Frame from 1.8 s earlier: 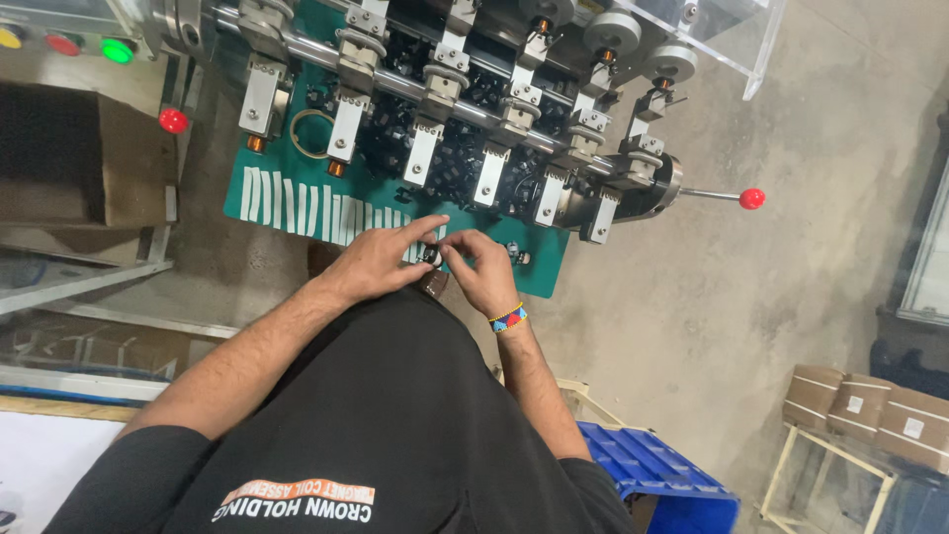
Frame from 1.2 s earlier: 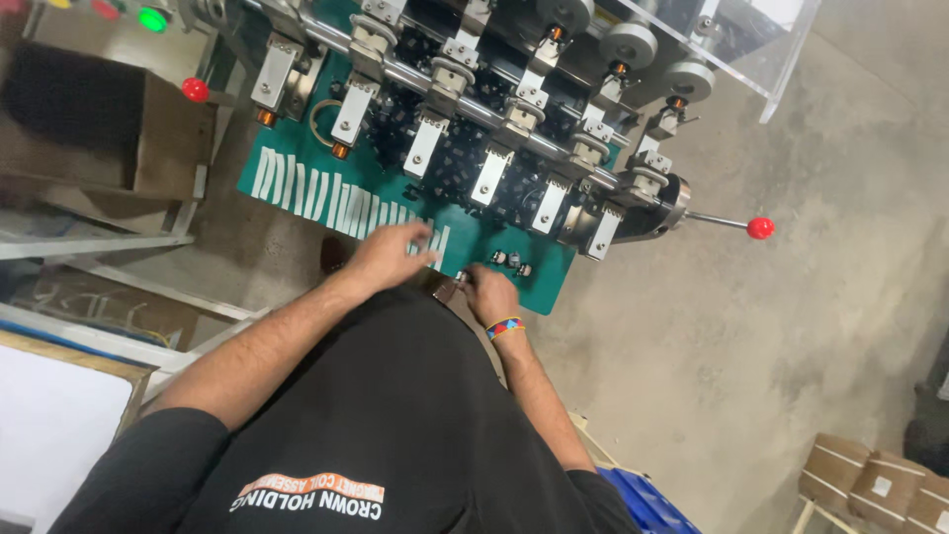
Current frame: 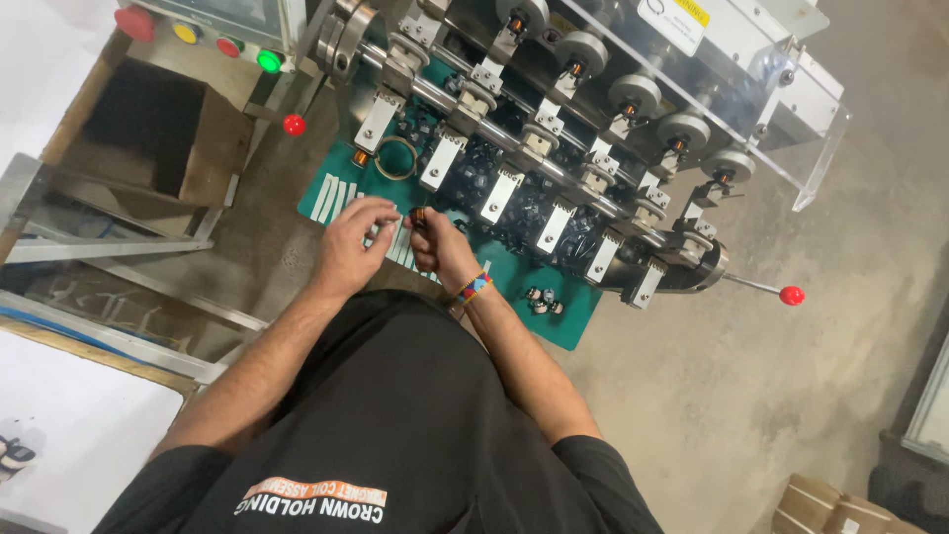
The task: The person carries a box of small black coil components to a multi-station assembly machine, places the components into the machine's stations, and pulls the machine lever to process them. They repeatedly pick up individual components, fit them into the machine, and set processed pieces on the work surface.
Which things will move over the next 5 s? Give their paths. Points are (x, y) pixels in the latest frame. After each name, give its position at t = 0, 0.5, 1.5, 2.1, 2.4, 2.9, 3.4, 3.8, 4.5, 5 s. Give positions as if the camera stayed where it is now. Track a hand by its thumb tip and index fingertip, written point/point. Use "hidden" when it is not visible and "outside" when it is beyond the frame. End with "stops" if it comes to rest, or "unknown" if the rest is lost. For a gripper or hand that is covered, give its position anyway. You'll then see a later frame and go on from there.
copper coil on black bobbin: (420, 217) (498, 262) (524, 303) (485, 264) (457, 253) (466, 288) (482, 280) (492, 292) (496, 286) (504, 313)
white tape strip: (486, 284) (486, 284) (486, 284) (486, 284) (486, 284) (484, 287) (479, 313) (495, 294) (489, 286) (509, 315)
left hand: (389, 228)/(395, 215) (489, 269)/(499, 242) (509, 312)/(524, 292) (481, 271)/(480, 252) (454, 266)/(449, 244) (464, 301)/(459, 278) (478, 296)/(487, 259) (485, 302)/(500, 281) (483, 283)/(495, 282) (503, 329)/(533, 281)
right hand: (429, 205)/(407, 225) (525, 273)/(486, 300) (549, 288)/(544, 286) (454, 302)/(444, 306) (485, 285)/(501, 262) (485, 265)/(490, 254) (487, 312)/(488, 298) (498, 303)/(506, 287) (507, 289)/(508, 286) (517, 303)/(516, 299)

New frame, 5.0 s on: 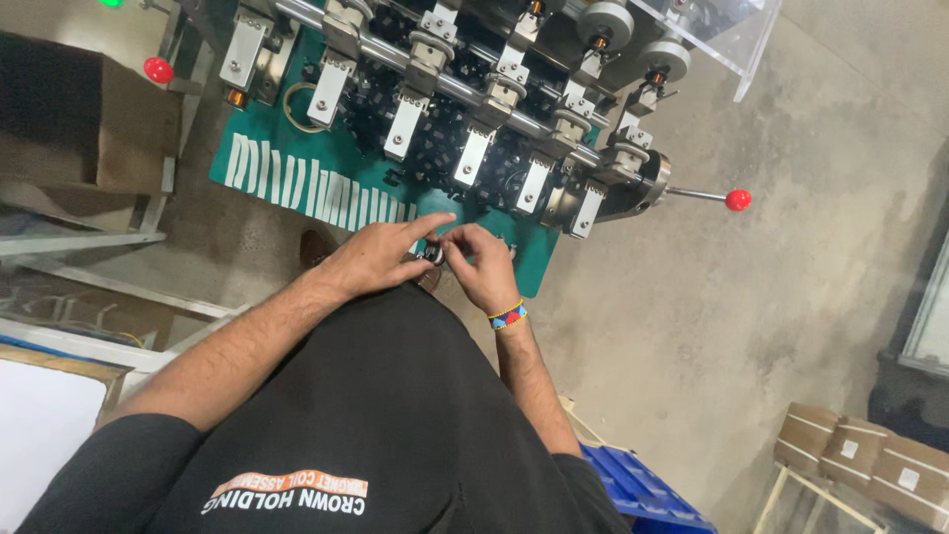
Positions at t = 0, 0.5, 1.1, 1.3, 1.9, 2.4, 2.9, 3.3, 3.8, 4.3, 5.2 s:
copper coil on black bobbin: (432, 254) (446, 251) (469, 225) stops
copper coil on black bobbin: (236, 98) (236, 98) (236, 98) (236, 98) (275, 182) (370, 171) (437, 211) (401, 202) (354, 210) (403, 217) (440, 216)
white tape strip: (413, 230) (413, 230) (413, 230) (413, 230) (413, 230) (413, 230) (413, 230) (413, 230) (417, 234) (408, 237) (446, 230)
left hand: (430, 270)/(453, 213) (429, 239)/(413, 205) (310, 149)/(310, 146) (303, 189)/(305, 184) (256, 196)/(272, 172) (367, 180)/(374, 162) (434, 224)/(439, 199) (402, 211)/(396, 195) (354, 225)/(347, 201) (390, 232)/(413, 197) (442, 223)/(449, 202)
right hand: (446, 242)/(446, 239) (444, 251)/(442, 241) (369, 228)/(372, 210) (290, 158)/(300, 132) (303, 169)/(289, 206) (390, 219)/(381, 234) (455, 237)/(444, 250) (398, 258)/(391, 256) (410, 217)/(412, 218) (404, 217)/(415, 197) (462, 245)/(461, 243)

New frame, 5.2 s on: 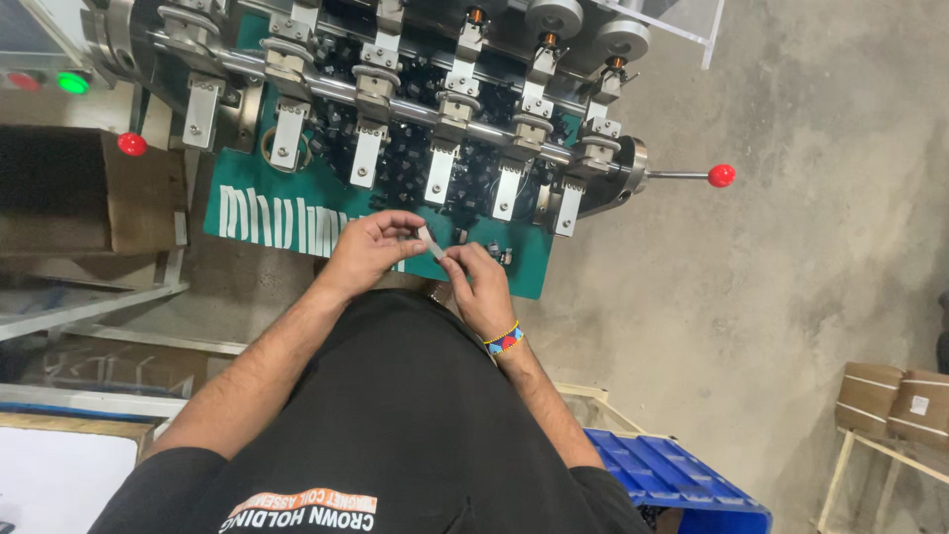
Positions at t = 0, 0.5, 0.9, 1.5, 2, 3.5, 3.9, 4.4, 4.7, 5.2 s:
copper coil on black bobbin: (421, 234) (419, 261) (402, 249) (461, 268) stops
white tape strip: (433, 246) (423, 262) (396, 248) hidden hidden hidden hidden hidden hidden hidden
handful of black bobbins: hidden hidden hidden hidden hidden (338, 163) (323, 242) (269, 251) (216, 223) (290, 255)
left hand: (422, 242)/(427, 220) (414, 268)/(432, 247) (384, 252)/(397, 202) (385, 250)/(374, 210) (400, 188)/(374, 116) (363, 150)/(351, 135) (331, 203)/(358, 226) (260, 212)/(304, 222) (192, 185)/(234, 193) (303, 226)/(319, 233)
right hand: (446, 261)/(444, 259) (437, 250)/(441, 234) (396, 265)/(407, 235) (446, 262)/(461, 249) (456, 314)/(459, 306) (444, 364)/(446, 364) (429, 313)/(436, 309) (331, 197)/(347, 158) (333, 177)/(346, 153) (334, 231)/(346, 196)

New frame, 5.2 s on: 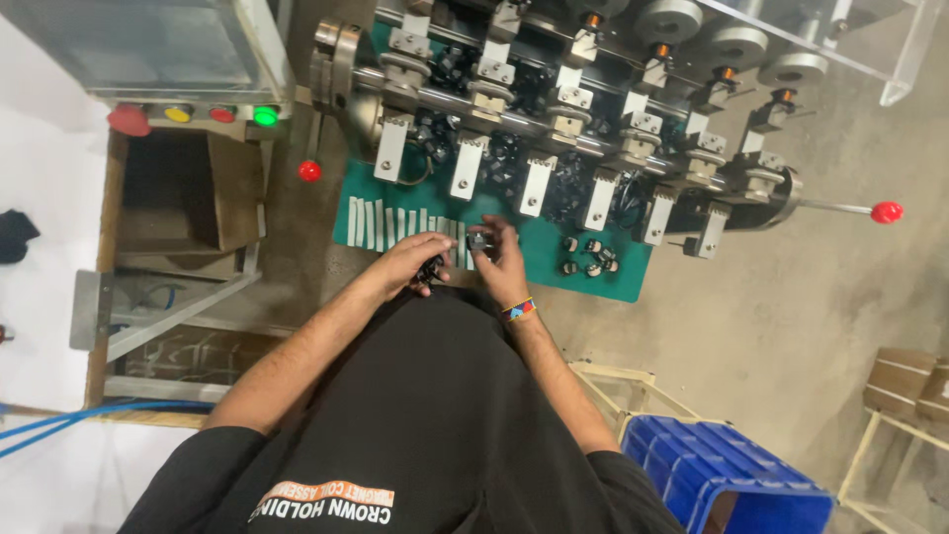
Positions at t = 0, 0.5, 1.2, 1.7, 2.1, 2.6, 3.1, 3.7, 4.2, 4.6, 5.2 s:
handful of black bobbins: (430, 268) (509, 280) (568, 291) (577, 289) (569, 294) (560, 290) (560, 297) (546, 285) (549, 281) (501, 284) (471, 278)
empty black bobbin: hidden (552, 266) (686, 266) stops
empty black bobbin: hidden hidden hidden hidden hidden (627, 286) (607, 285) (642, 252) stops
empty black bobbin: hidden hidden hidden hidden hidden hidden hidden hidden (598, 274) (588, 240) (591, 238)
left hand: (445, 241)/(454, 246) (533, 253)/(533, 277) (580, 267)/(587, 275) (590, 262)/(594, 267) (581, 264)/(587, 280) (578, 263)/(582, 278) (581, 268)/(583, 285) (562, 272)/(558, 267) (570, 260)/(560, 257) (513, 267)/(502, 246) (524, 269)/(523, 239)
right hand: (473, 246)/(485, 212) (531, 272)/(532, 257) (661, 262)/(649, 255) (653, 258)/(632, 255) (595, 288)/(593, 267) (612, 279)/(613, 258) (582, 281)/(581, 267) (617, 244)/(606, 241) (574, 271)/(566, 256) (568, 240)/(560, 234) (535, 254)/(523, 245)

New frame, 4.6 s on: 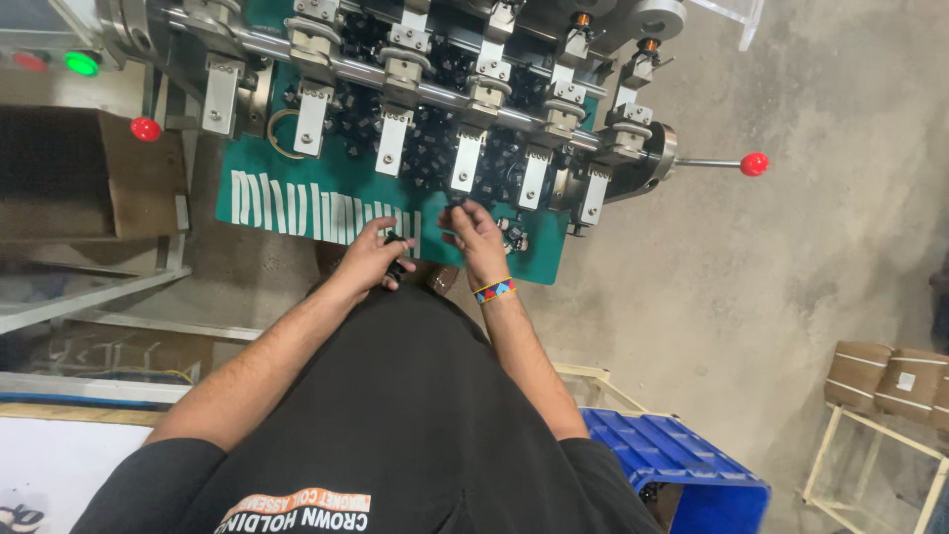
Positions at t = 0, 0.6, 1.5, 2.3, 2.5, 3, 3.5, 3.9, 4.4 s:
handful of black bobbins: (396, 260) (361, 253) (301, 243) (279, 216) (279, 220) hidden hidden hidden hidden
empty black bobbin: hidden (406, 224) (416, 197) (426, 194) stops
empty black bobbin: hidden hidden hidden hidden hidden (328, 213) (310, 163) (302, 163) (257, 163)
left hand: (405, 241)/(398, 220) (402, 238)/(401, 206) (323, 237)/(328, 233) (292, 207)/(303, 195) (289, 215)/(290, 200) (275, 193)/(289, 181) (232, 184)/(255, 195) (249, 202)/(264, 216) (226, 302)/(213, 314)
right hand: (457, 209)/(453, 204) (421, 224)/(413, 217) (415, 190)/(408, 192) (337, 180)/(340, 177) (336, 175)/(339, 176) (298, 199)/(300, 188) (262, 151)/(257, 154) (254, 155)/(251, 153) (425, 252)/(431, 228)

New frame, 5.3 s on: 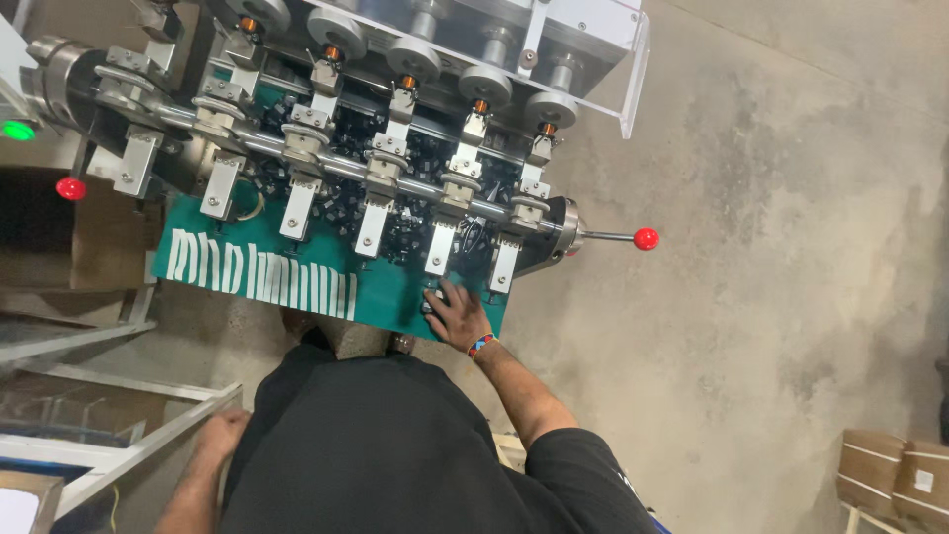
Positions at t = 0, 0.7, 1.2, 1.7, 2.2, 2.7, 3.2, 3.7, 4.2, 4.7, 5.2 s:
bunch of white-taped coils: (437, 301) (437, 303) (428, 303) (427, 295) (438, 315) (337, 332) (46, 451) outside stops
left hand: (267, 397)/(261, 396) (281, 396)/(272, 398) (273, 401)/(267, 400) (267, 398)/(261, 400) (251, 413)/(241, 414) (206, 476)/(209, 480) outside outside (70, 508)/(72, 492) (59, 525)/(80, 526) outside/(31, 477)
right hand: (426, 318)/(424, 289) (429, 324)/(427, 291) (419, 326)/(416, 294) (418, 309)/(410, 290) (416, 287)/(410, 277) (298, 320)/(297, 312) (40, 473)/(33, 449) outside outside outside outside

